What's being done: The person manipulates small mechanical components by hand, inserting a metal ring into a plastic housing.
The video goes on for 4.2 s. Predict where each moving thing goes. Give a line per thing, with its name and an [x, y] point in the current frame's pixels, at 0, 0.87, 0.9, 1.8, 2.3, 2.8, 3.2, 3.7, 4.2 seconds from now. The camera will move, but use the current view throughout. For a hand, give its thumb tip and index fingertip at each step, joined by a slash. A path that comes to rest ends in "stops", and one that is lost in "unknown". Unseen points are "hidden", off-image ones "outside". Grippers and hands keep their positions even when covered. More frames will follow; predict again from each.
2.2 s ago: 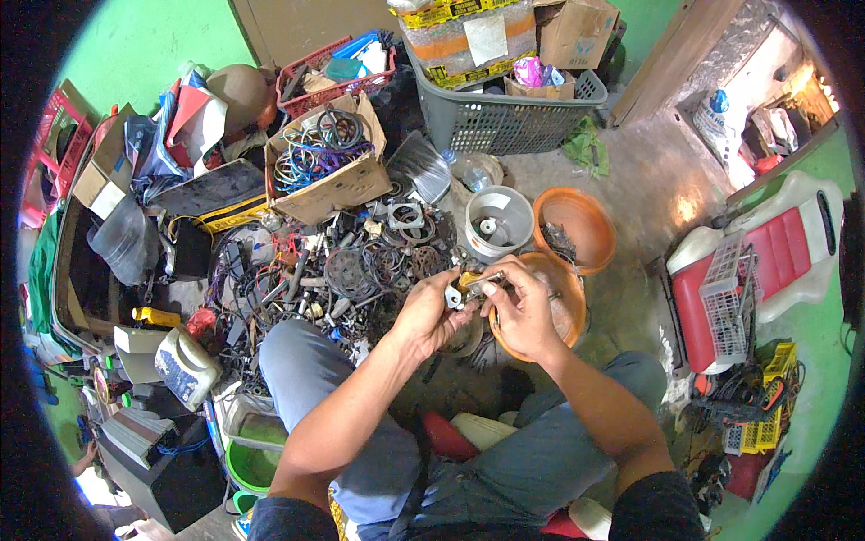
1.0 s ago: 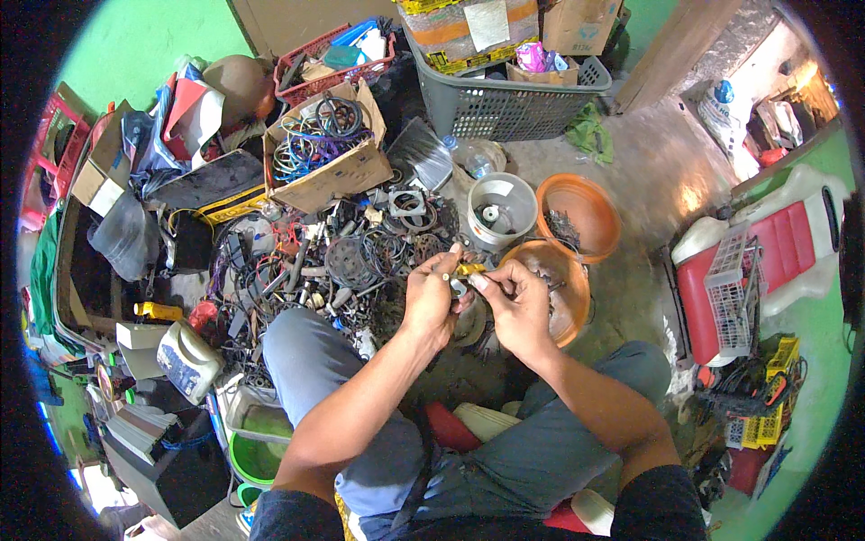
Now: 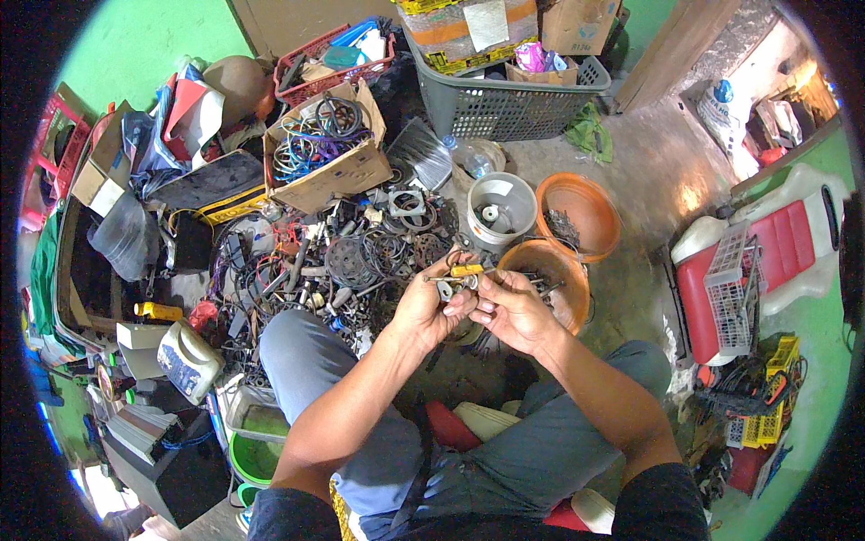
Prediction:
handful of small metal and yellow-orange plastic parts: [458, 279] [454, 277] [454, 276] [421, 264] [421, 262] [421, 263] [439, 257] [470, 263] [471, 269]
small silver metal ring: hidden [468, 282] [467, 279] [500, 272] [503, 264] [517, 270] [537, 233] hidden hidden
left hand: [450, 253]/[469, 257] [437, 246]/[458, 255] [435, 244]/[457, 252] [410, 236]/[422, 243] [411, 233]/[423, 244] [411, 231]/[420, 244] [424, 234]/[446, 235] [453, 245]/[477, 231] [453, 258]/[474, 231]
right hand: [484, 278]/[479, 282] [476, 279]/[473, 286] [474, 277]/[474, 285] [504, 278]/[506, 268] [519, 265]/[496, 255] [530, 260]/[517, 271] [546, 237]/[535, 227] [596, 207]/[601, 200] [535, 230]/[532, 222]

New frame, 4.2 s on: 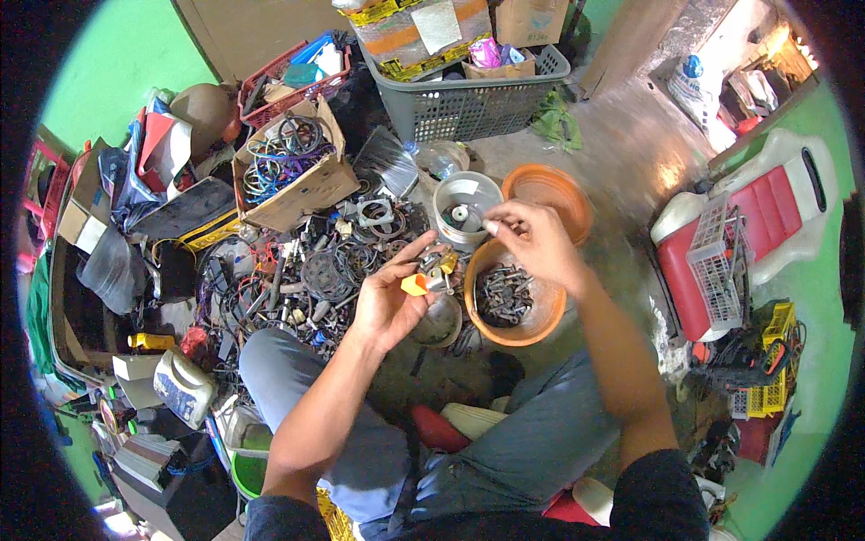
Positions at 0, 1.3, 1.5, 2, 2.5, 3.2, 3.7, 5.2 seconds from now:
handful of small metal and yellow-orange plastic parts: [432, 272] [444, 317] [442, 312] [437, 300] [437, 290] stops
left hand: [412, 263]/[433, 234] [436, 288]/[455, 269] [429, 282]/[448, 279] [425, 266]/[449, 274] [421, 268]/[440, 272] [416, 252]/[440, 265] [416, 260]/[433, 270] [413, 259]/[438, 270]
right hand: [494, 226]/[490, 218] [458, 303]/[453, 294] [455, 297]/[453, 289] [457, 286]/[454, 274] [462, 279]/[464, 268] [449, 282]/[452, 272] [441, 290]/[444, 271] [463, 258]/[453, 263]

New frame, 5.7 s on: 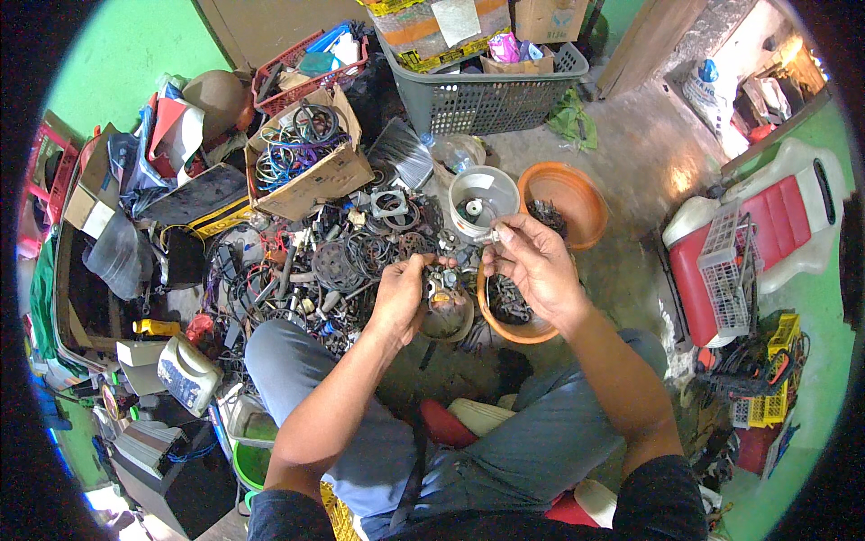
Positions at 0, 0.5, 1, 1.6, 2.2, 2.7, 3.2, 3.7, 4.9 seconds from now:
handful of small metal and yellow-orange plastic parts: [442, 288] [441, 287] [440, 287] [436, 283] [455, 272] [453, 270] [454, 276] [460, 284] [447, 280]
small white round cap: [495, 233] [488, 230] [486, 234] [541, 207] hidden hidden hidden hidden hidden
left hand: [423, 255]/[446, 264] [423, 255]/[445, 262] [422, 255]/[445, 262] [422, 254]/[446, 255] [434, 246]/[466, 243] [433, 243]/[465, 240] [435, 244]/[467, 251] [450, 245]/[473, 262] [436, 245]/[466, 261]
right hand: [508, 228]/[493, 228] [511, 226]/[487, 223] [497, 237]/[486, 226] [553, 203]/[542, 203] [571, 200]/[577, 197] [559, 193]/[561, 187] [478, 280]/[471, 255] [474, 277]/[474, 265] [499, 237]/[490, 243]

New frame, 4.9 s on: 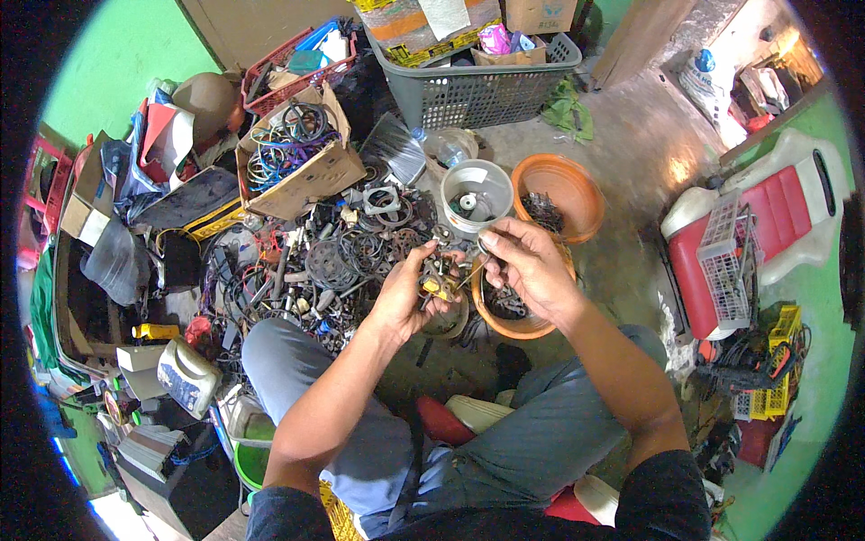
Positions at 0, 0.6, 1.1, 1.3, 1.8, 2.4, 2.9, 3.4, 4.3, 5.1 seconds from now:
handful of small metal and yellow-orange plastic parts: [439, 277] [428, 272] [440, 277] [438, 279] [435, 274] [442, 276] [445, 277] [456, 295] [448, 286] [451, 270]
thin metal pin: [472, 272] [528, 230] hidden hidden hidden hidden hidden hidden hidden hidden
tiny metal washer: hidden hidden hidden [541, 274] [541, 251] hidden hidden hidden hidden hidden
small dark screw: hidden hidden hidden hidden hidden hidden hidden hidden [483, 241] [555, 183]
left hand: [427, 242]/[458, 257] [415, 238]/[445, 248] [426, 240]/[457, 253] [423, 242]/[457, 253] [421, 240]/[453, 250] [425, 242]/[461, 253] [425, 238]/[464, 249] [446, 251]/[469, 272] [435, 247]/[471, 263] [437, 245]/[466, 239]
right hand: [489, 233]/[481, 240] [532, 216]/[524, 220] [538, 265]/[523, 259] [540, 253]/[511, 242] [542, 248]/[522, 222] [575, 173]/[570, 159] [488, 236]/[477, 232] [468, 274]/[460, 266] [488, 249]/[491, 229] [560, 189]/[561, 177]

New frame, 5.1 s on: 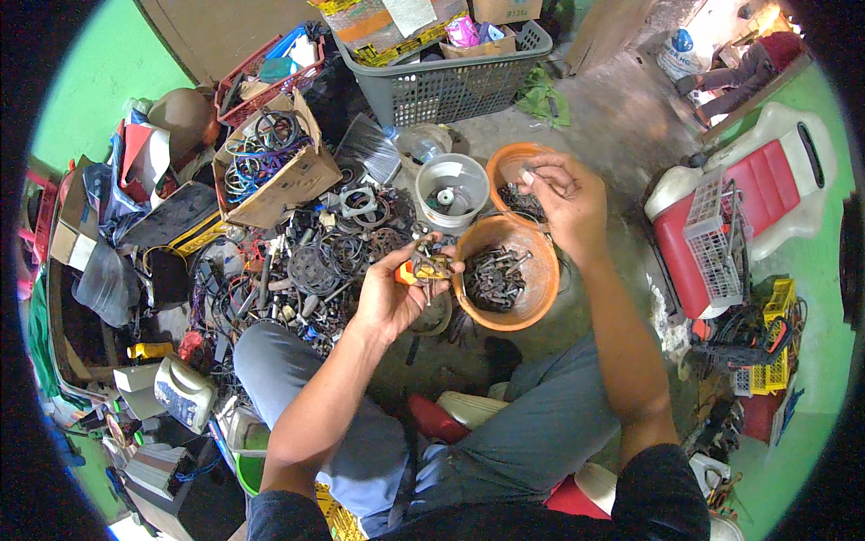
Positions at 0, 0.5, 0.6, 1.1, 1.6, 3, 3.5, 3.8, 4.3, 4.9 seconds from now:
small dark screw: [524, 170] [557, 158] [561, 158] hidden hidden hidden hidden hidden hidden hidden
small dark metal nut: hidden hidden hidden hidden hidden hidden [442, 246] [462, 228] [470, 223] [486, 228]
right hand: [530, 177]/[530, 165] [562, 166]/[561, 157] [564, 166]/[564, 160] [549, 169]/[550, 163] [470, 233]/[465, 225] [452, 266]/[451, 256] [458, 252]/[456, 240] [464, 231]/[462, 225] [476, 221]/[466, 221] [497, 208]/[481, 232]

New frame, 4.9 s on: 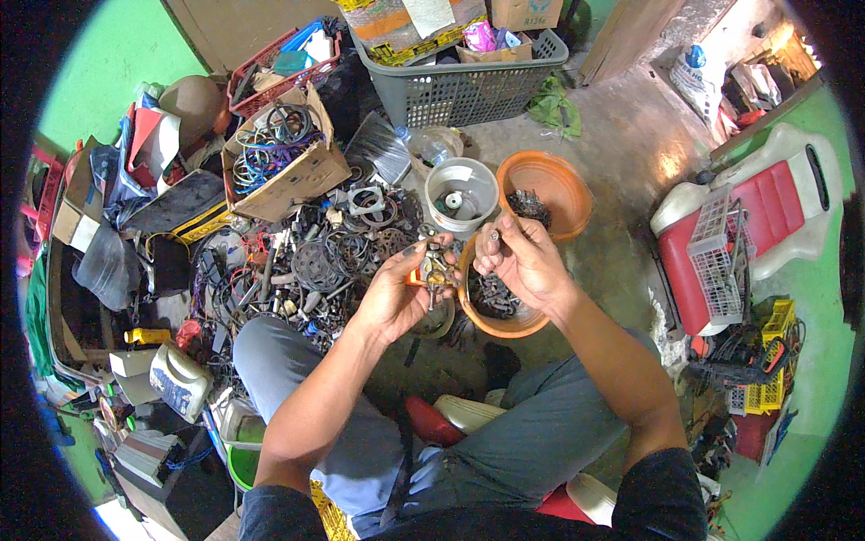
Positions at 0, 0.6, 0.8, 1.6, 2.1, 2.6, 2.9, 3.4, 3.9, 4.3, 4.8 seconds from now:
long metal bolt: hidden hidden hidden hidden [470, 236] [484, 231] [519, 214] hidden hidden hidden hidden
left hand: [421, 243]/[447, 236] [423, 249]/[455, 245] [426, 249]/[454, 247] [419, 241]/[460, 257] [422, 242]/[464, 260] [415, 239]/[457, 254] [416, 238]/[451, 245] [421, 240]/[451, 240] [421, 240]/[454, 241] [425, 242]/[454, 239] [424, 243]/[457, 246]
right hand: [509, 216]/[491, 239] [566, 190]/[569, 186] [560, 186]/[562, 182] [467, 278]/[468, 266] [484, 231]/[477, 238] [503, 216]/[489, 226] [533, 207]/[531, 207] [525, 243]/[524, 240] [493, 258]/[492, 249] [470, 282]/[468, 263] [469, 266]/[469, 261]

